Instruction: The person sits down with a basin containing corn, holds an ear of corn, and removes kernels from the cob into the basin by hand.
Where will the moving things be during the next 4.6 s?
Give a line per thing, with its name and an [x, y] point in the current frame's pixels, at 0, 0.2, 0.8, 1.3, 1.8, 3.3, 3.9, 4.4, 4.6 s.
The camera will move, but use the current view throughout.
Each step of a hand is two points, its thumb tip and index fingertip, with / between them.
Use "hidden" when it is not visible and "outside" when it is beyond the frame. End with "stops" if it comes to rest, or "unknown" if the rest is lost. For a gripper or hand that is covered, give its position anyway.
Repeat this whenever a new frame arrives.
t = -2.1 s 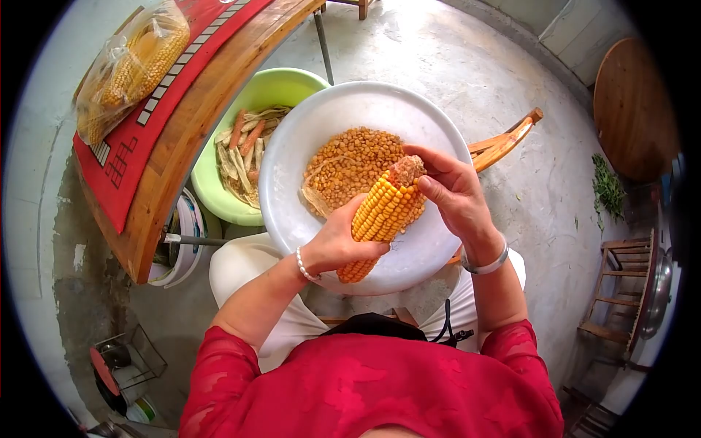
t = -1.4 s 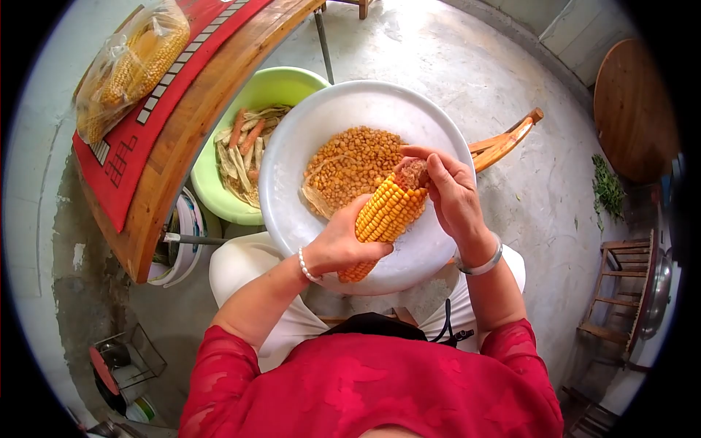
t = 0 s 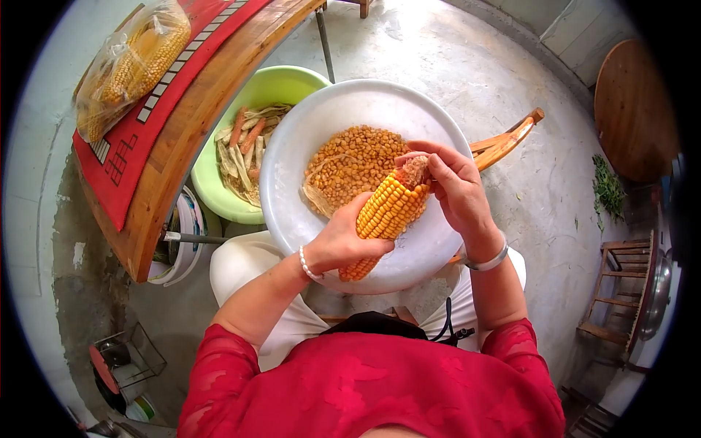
right hand: [431, 155]/[410, 146] [423, 176]/[408, 143] [413, 185]/[405, 143] [432, 153]/[408, 147] [428, 183]/[412, 145] [442, 148]/[415, 138] [426, 174]/[410, 145] [418, 179]/[410, 140] [417, 177]/[409, 143]

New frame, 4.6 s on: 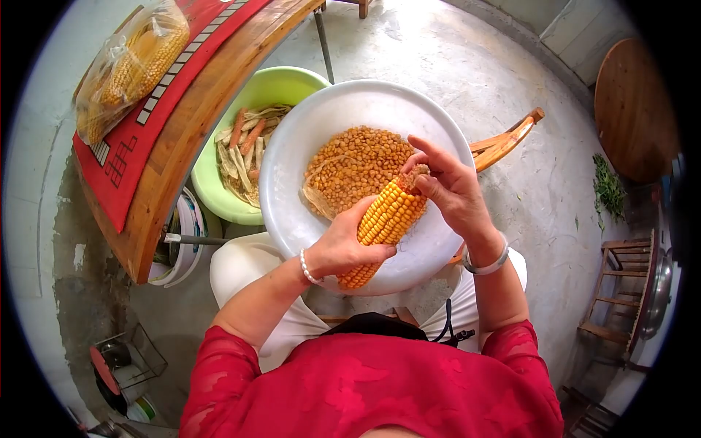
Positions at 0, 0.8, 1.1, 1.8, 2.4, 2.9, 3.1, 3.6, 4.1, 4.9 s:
left hand: [394, 252]/[394, 204] [390, 247]/[391, 201] [389, 248]/[391, 201] [392, 248]/[392, 201] [382, 238]/[387, 194] [384, 250]/[396, 205] [386, 253]/[396, 207] [392, 259]/[398, 212] [385, 251]/[392, 200] [384, 256]/[399, 216]
right hand: [416, 178]/[408, 144] [426, 181]/[412, 144] [421, 181]/[410, 142] [416, 173]/[403, 146] [433, 168]/[420, 136] [426, 180]/[408, 148] [426, 183]/[410, 153] [421, 179]/[406, 169] [433, 162]/[412, 145] [425, 183]/[408, 150]

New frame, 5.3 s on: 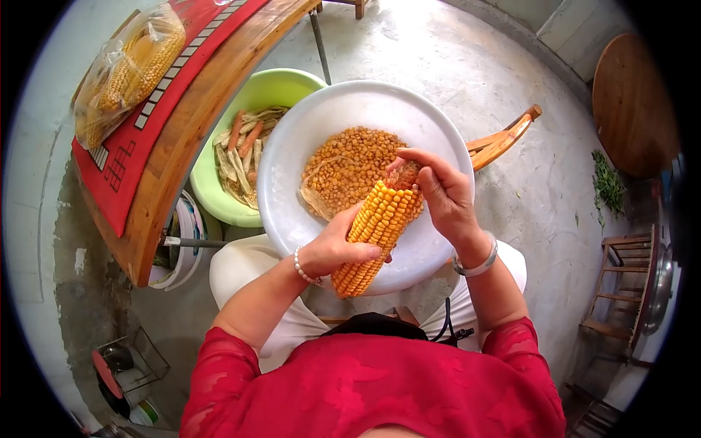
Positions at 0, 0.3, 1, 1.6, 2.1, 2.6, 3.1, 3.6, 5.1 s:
yellow ear of corn with bare tip: [377, 227] [377, 225] [376, 230] [376, 226] [377, 226] [378, 223] [370, 215] [384, 202] [383, 208]
left hand: [384, 253]/[394, 212] [383, 252]/[393, 209] [374, 260]/[395, 227] [381, 254]/[392, 212] [384, 255]/[394, 209] [383, 252]/[388, 205] [372, 246]/[389, 206] [389, 241]/[379, 192] [389, 246]/[384, 208]
right hand: [421, 170]/[401, 150] [437, 163]/[405, 142] [425, 189]/[402, 155] [431, 179]/[404, 144] [416, 188]/[401, 151] [417, 179]/[411, 136] [409, 195]/[395, 145] [386, 196]/[388, 164] [433, 155]/[401, 139]

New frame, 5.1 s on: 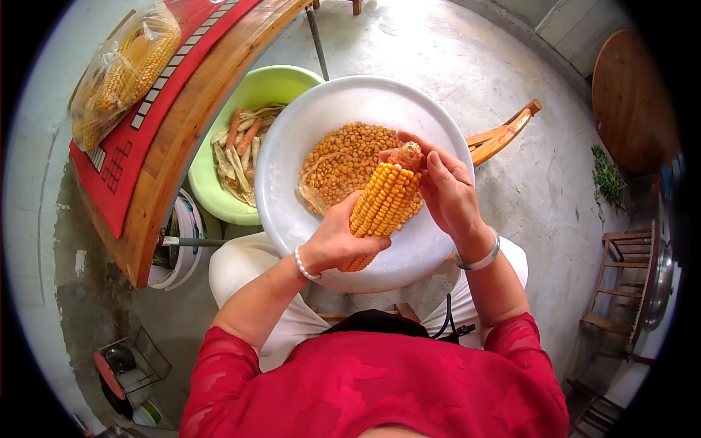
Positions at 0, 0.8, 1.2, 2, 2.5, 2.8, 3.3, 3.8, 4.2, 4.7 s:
right hand: [432, 150]/[400, 135] [421, 171]/[400, 137] [425, 157]/[399, 139] [414, 174]/[399, 137] [412, 169]/[401, 138] [423, 158]/[407, 136] [423, 160]/[404, 131] [415, 169]/[400, 137] [424, 158]/[401, 135] [413, 172]/[399, 142]

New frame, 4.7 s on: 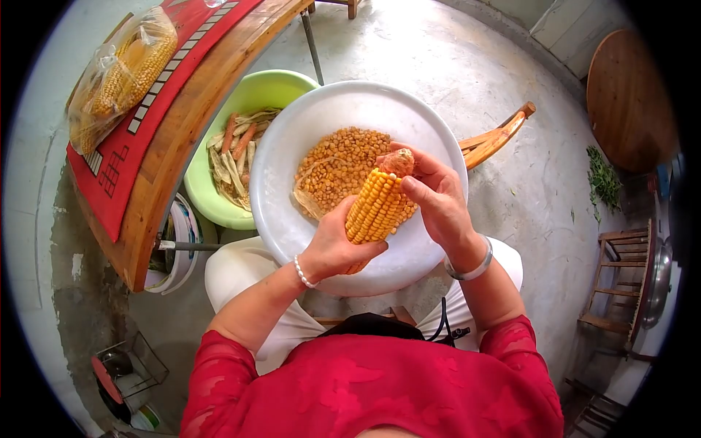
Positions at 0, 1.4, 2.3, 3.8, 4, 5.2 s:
left hand: [386, 245]/[376, 204] [384, 242]/[370, 200] [383, 241]/[372, 205] [380, 245]/[378, 208] [379, 245]/[379, 208] [374, 254]/[381, 212]
right hand: [405, 176]/[391, 146] [399, 178]/[398, 145] [404, 172]/[404, 134] [421, 157]/[399, 139] [419, 161]/[400, 139] [422, 165]/[398, 145]

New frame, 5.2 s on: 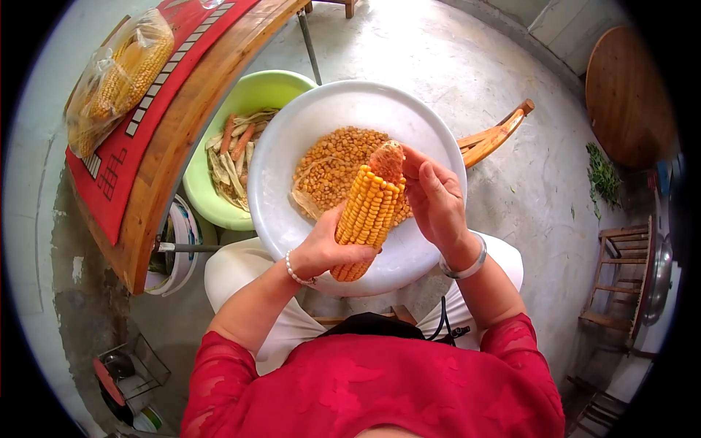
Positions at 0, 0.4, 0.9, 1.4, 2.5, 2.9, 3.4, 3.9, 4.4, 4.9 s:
yellow ear of corn with bare tip: [368, 210] [371, 216] [375, 223] [369, 218] [371, 224] [360, 192] [379, 199] [369, 209] stops
left hand: [372, 254]/[379, 212] [371, 261]/[383, 221] [373, 267]/[386, 225] [368, 265]/[385, 225] [365, 271]/[387, 226] [377, 239]/[363, 187] [362, 213]/[361, 179] [338, 185]/[348, 167] [335, 176]/[347, 167] [332, 170]/[348, 170]
right hand: [419, 164]/[395, 144] [413, 183]/[392, 149] [414, 183]/[386, 157] [418, 170]/[391, 149] [410, 173]/[386, 150] [372, 208]/[361, 162] [369, 213]/[370, 172] [359, 232]/[360, 183] stops

